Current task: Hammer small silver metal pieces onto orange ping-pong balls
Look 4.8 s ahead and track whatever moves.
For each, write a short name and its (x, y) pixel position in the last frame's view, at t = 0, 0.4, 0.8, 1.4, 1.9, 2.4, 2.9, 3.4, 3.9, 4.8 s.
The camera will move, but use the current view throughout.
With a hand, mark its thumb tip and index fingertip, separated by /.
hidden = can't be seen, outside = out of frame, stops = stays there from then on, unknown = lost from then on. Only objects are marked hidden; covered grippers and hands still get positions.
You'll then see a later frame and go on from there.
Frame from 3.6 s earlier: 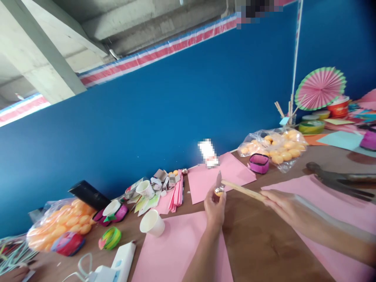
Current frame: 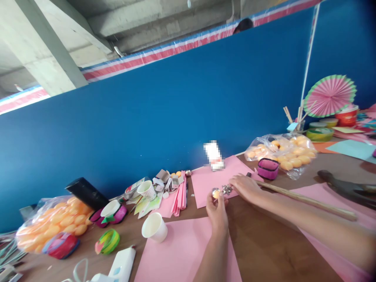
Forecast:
orange ping-pong ball with silver studs: (216, 193) (217, 194) (219, 194) (223, 193) (228, 193) stops
left hand: (219, 192)/(216, 189) (220, 193)/(216, 189) (224, 194)/(216, 188) (228, 195)/(217, 186) (230, 196)/(223, 186) (235, 196)/(226, 186) (235, 197)/(227, 187) stops
right hand: (234, 185)/(234, 189) (232, 184)/(232, 188) (232, 184)/(231, 187) (236, 188)/(235, 191) (237, 191)/(236, 193) (237, 192)/(236, 196) (237, 193)/(236, 197) stops

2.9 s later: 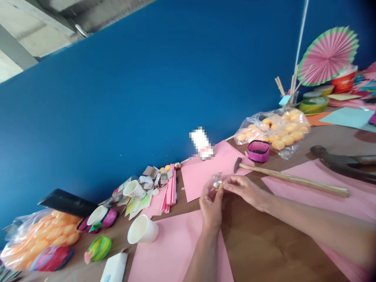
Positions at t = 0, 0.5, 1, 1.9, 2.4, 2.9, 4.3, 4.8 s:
right hand: (225, 185)/(224, 188) (224, 184)/(224, 189) (224, 186)/(225, 190) (223, 186)/(226, 187) (224, 187)/(226, 186) (224, 186)/(225, 186) (222, 189)/(218, 183) (222, 190)/(218, 184)

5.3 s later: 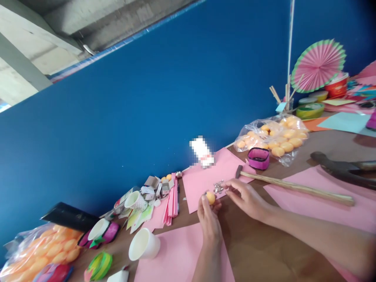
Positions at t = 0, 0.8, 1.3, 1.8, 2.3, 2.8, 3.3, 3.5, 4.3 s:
orange ping-pong ball with silver studs: (210, 197) (209, 198) (210, 197) (213, 199) (216, 198) (219, 198) (218, 197) (217, 198) (219, 195)
left hand: (204, 197)/(209, 192) (202, 197)/(208, 193) (203, 197)/(209, 193) (208, 197)/(210, 191) (215, 197)/(210, 188) (220, 197)/(216, 189) (221, 199)/(214, 189) (223, 201)/(213, 189) (220, 197)/(216, 187)
right hand: (228, 192)/(221, 188) (231, 194)/(227, 196) (232, 194)/(227, 196) (233, 192)/(231, 196) (231, 191)/(226, 192) (232, 194)/(228, 196) (231, 192)/(228, 193) (228, 194)/(226, 197) (227, 198)/(221, 191)

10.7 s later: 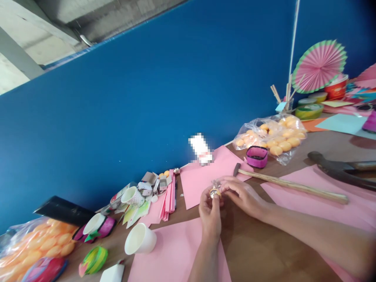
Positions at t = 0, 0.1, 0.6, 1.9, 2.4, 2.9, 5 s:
orange ping-pong ball with silver studs: (215, 193) (218, 200) (228, 209) (233, 215) (234, 214) (233, 214) hidden
left hand: (216, 194)/(213, 186) (219, 198)/(216, 185) (229, 206)/(220, 185) (235, 214)/(227, 190) (235, 213)/(227, 189) (234, 213)/(225, 187) unknown
right hand: (228, 191)/(223, 192) (228, 191)/(223, 192) (224, 194)/(213, 187) (221, 197)/(215, 188) stops

